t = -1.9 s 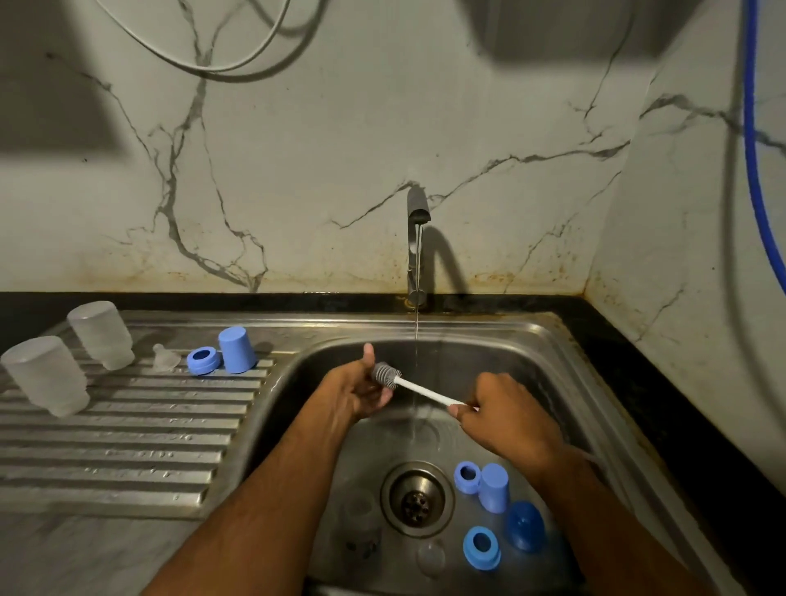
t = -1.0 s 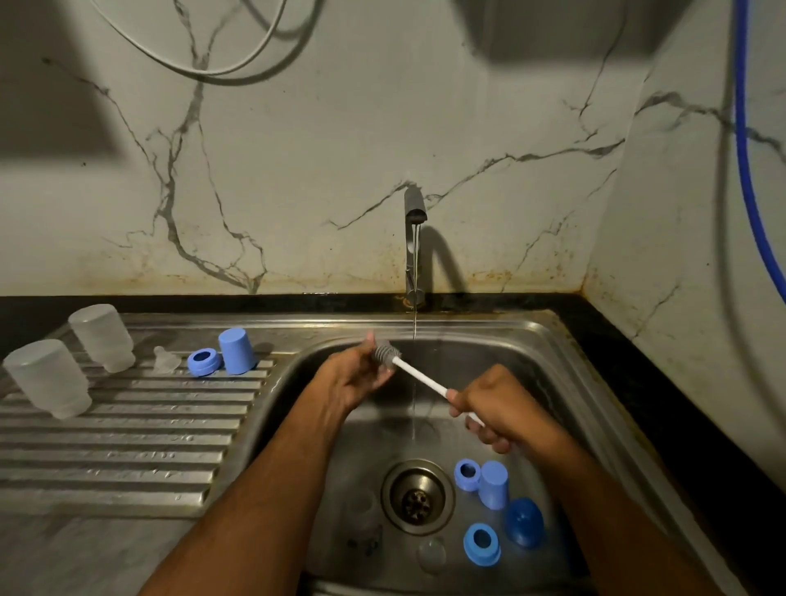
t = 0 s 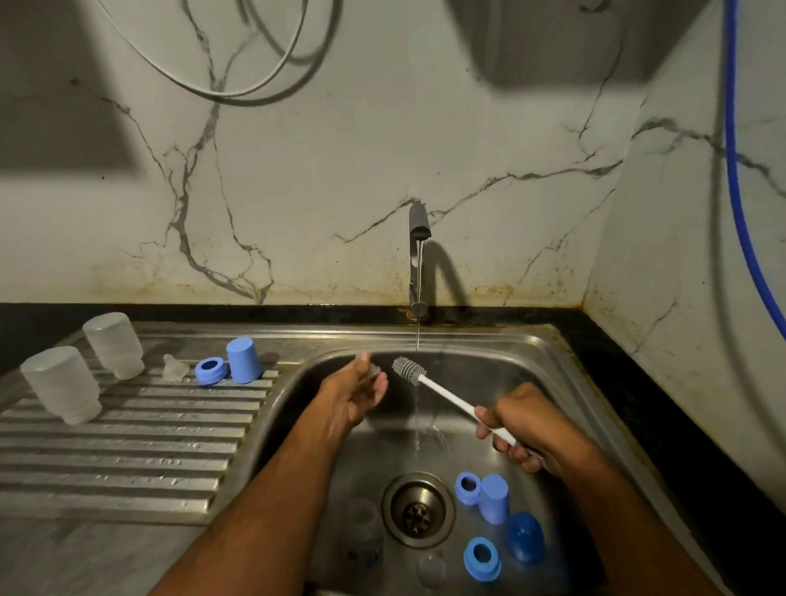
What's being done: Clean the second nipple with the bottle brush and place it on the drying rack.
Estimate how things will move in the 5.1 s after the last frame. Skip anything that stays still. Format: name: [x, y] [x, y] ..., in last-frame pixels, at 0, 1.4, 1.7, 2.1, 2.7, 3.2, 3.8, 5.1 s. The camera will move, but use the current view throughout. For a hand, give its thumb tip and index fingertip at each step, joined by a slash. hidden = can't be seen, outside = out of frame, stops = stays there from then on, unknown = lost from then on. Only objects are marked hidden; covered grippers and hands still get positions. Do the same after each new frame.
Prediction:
white and grey bottle brush: [468, 409] [420, 412] [423, 409] [423, 411] [427, 393] [419, 408] [419, 412] [427, 407]
left hand: [371, 355]/[375, 355] [361, 378]/[358, 369] [372, 373]/[368, 368] [369, 370]/[366, 370] [382, 384]/[388, 365] [362, 382]/[367, 366] [361, 376]/[365, 365] [386, 381]/[390, 372]
right hand: [481, 413]/[482, 437] [422, 413]/[439, 431] [425, 408]/[441, 424] [428, 410]/[443, 420] [434, 399]/[440, 421] [426, 411]/[433, 434] [424, 413]/[435, 433] [432, 407]/[445, 424]

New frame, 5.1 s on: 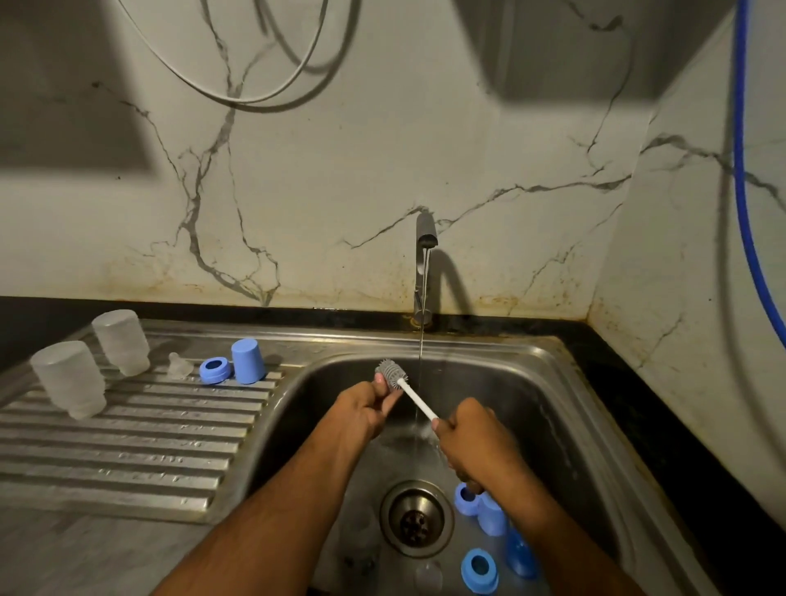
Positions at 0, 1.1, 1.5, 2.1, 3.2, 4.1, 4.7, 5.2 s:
white and grey bottle brush: [429, 414] [421, 421] [439, 416] [477, 411] [478, 419] [469, 430] [458, 433] [358, 429]
clear baby bottle nipple: [383, 381] [377, 389] [401, 397] [413, 396] [418, 390] [416, 393] [383, 386] [259, 373]
left hand: [389, 387]/[392, 378] [379, 387]/[380, 385] [402, 406]/[406, 397] [412, 407]/[422, 394] [415, 406]/[423, 396] [412, 404]/[416, 392] [380, 375]/[382, 371] [263, 377]/[260, 373]
right hand: [434, 414]/[447, 431] [424, 420]/[433, 434] [443, 415]/[458, 429] [485, 415]/[496, 443] [485, 422]/[498, 448] [477, 432]/[490, 456] [465, 432]/[476, 448] [360, 432]/[382, 447]

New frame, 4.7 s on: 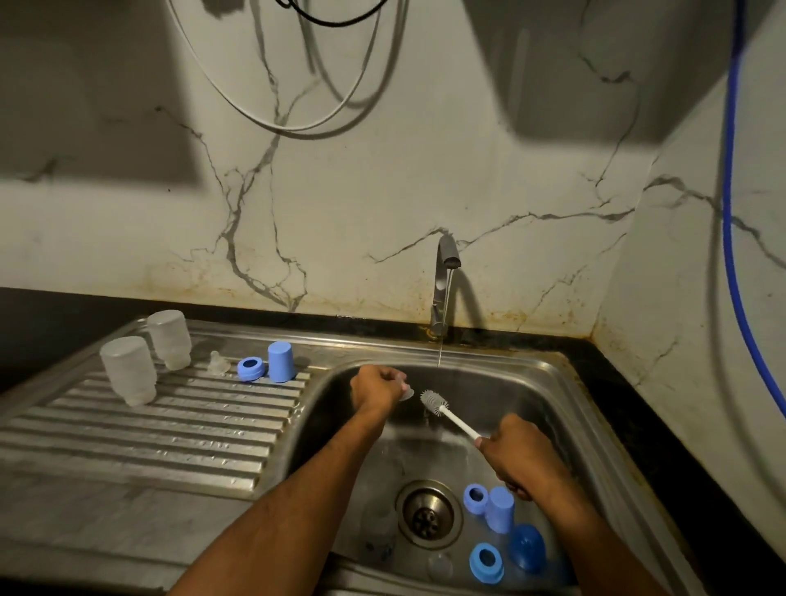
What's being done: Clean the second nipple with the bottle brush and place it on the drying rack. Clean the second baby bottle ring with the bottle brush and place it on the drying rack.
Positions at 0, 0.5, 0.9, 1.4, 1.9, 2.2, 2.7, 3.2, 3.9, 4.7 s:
white and grey bottle brush: [473, 435] [389, 425] [294, 430] [249, 422] [251, 424] [255, 422] [279, 413] [396, 418] [529, 434] [522, 431]
clear baby bottle nipple: [404, 391] [301, 372] [204, 396] [186, 388] [191, 389] stops
left hand: [402, 380]/[404, 376] [303, 376]/[301, 372] [201, 395]/[200, 390] [176, 384]/[185, 387] [183, 381]/[190, 381] [183, 383]/[186, 372] [186, 365]/[184, 349] [308, 373]/[308, 354] [469, 446]/[466, 434] [474, 515]/[479, 481]
right hand: [479, 435]/[489, 449] [391, 427]/[411, 442] [300, 432]/[323, 455] [251, 425]/[269, 440] [252, 428]/[265, 442] [257, 425]/[272, 437] [282, 416]/[294, 435] [398, 422]/[416, 441] [531, 438]/[548, 457] [525, 435]/[546, 452]

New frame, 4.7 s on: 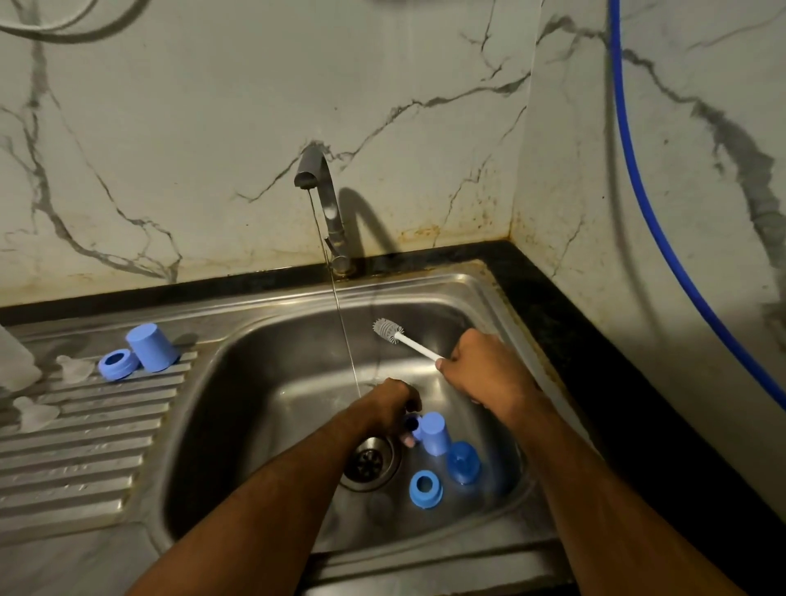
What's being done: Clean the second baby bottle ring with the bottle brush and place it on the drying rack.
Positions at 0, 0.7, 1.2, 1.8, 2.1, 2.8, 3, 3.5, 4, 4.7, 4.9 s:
white and grey bottle brush: [434, 356] [412, 351] [378, 344] [385, 346] [385, 341] [378, 350] [382, 338] [385, 346] [380, 353] [387, 348] [388, 346]
periwinkle blue bottle ring: [414, 426] [350, 351] [324, 351] [313, 342] [314, 340] [312, 334] [316, 333] [319, 334] [313, 332] [317, 331] [308, 330]
left hand: [410, 445]/[414, 410] [359, 357]/[347, 352] [323, 348]/[321, 339] [302, 335]/[311, 340] [306, 335]/[315, 337] [300, 326]/[309, 327] [306, 331]/[316, 331] [309, 328]/[318, 325] [302, 326]/[311, 325] stops
right hand: [439, 359]/[458, 373] [416, 352]/[434, 358] [382, 345]/[410, 366] [390, 340]/[413, 355] [389, 330]/[405, 340] [385, 342]/[402, 348] [392, 328]/[407, 340] [396, 336]/[410, 348] [389, 341]/[404, 350] [394, 343]/[407, 357] [392, 342]/[411, 358]

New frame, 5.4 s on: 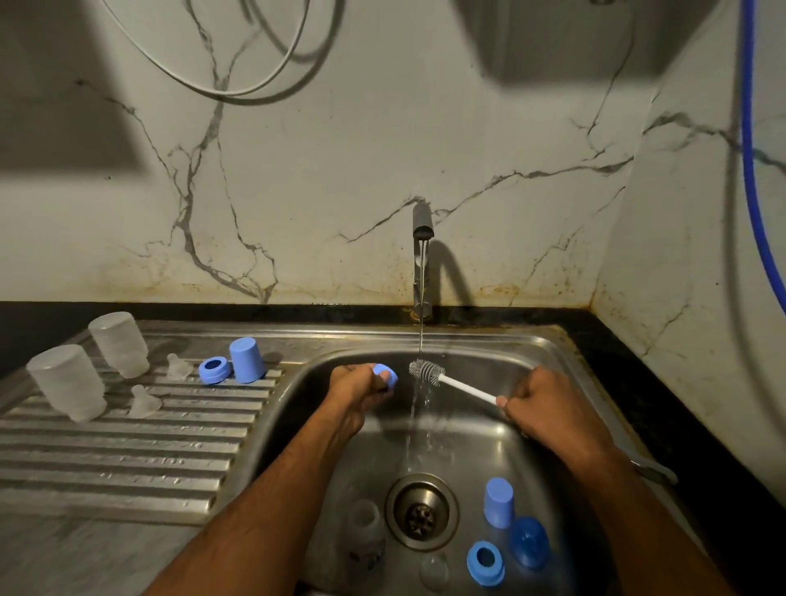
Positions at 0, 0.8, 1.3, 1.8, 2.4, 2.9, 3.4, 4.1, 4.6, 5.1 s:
white and grey bottle brush: [491, 399] [479, 403] [473, 400] [477, 405] [470, 409] [491, 396] [494, 391] [471, 406] [494, 396] [461, 399]
periwinkle blue bottle ring: [384, 376] [386, 379] [389, 381] [398, 388] [399, 386] [394, 378] [397, 378] [395, 382] [388, 382] [406, 383]
right hand: [498, 397]/[512, 411] [483, 401]/[501, 415] [478, 395]/[497, 410] [478, 403]/[495, 412] [475, 404]/[493, 422] [487, 396]/[499, 397] [497, 395]/[500, 390] [478, 399]/[487, 419] [499, 394]/[510, 414] [466, 397]/[473, 405]

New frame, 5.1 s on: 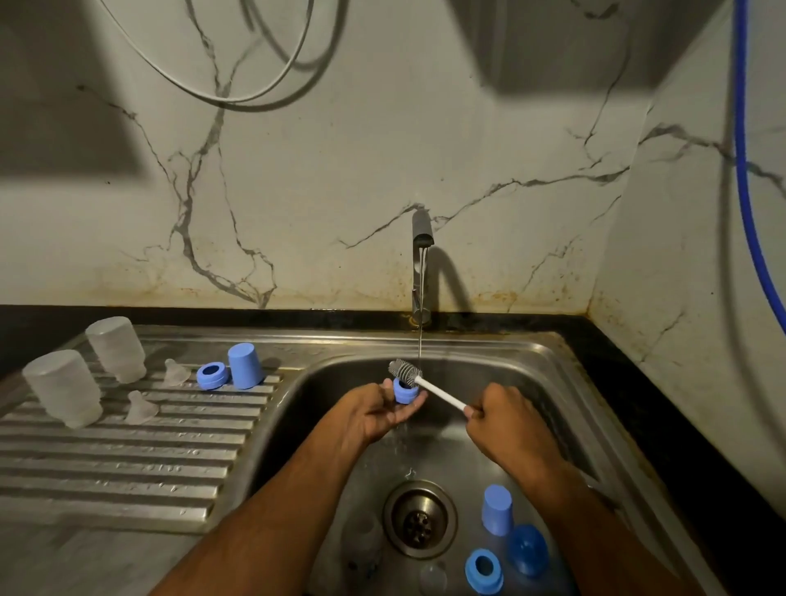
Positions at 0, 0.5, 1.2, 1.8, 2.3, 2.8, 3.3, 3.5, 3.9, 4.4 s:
white and grey bottle brush: [461, 406] [453, 408] [453, 405] [463, 413] [456, 405] [453, 410] [452, 409] [453, 405] [450, 404] [440, 400]
periwinkle blue bottle ring: [405, 390] [397, 388] [401, 387] [397, 389] [401, 381] [390, 384] [385, 384] [392, 384] stops
left hand: [393, 395]/[404, 383] [388, 395]/[398, 380] [391, 393]/[401, 380] [392, 400]/[397, 385] [401, 391]/[401, 372] [391, 390]/[397, 380] [385, 382]/[392, 374] [394, 384]/[397, 372] [389, 379]/[396, 372] [387, 377]/[392, 372]
right hand: [465, 404]/[472, 412] [460, 409]/[471, 419] [460, 407]/[473, 419] [472, 409]/[482, 422] [463, 404]/[479, 416] [458, 409]/[472, 421] [457, 407]/[472, 417] [458, 405]/[474, 417] [454, 405]/[467, 414] [445, 403]/[459, 417]

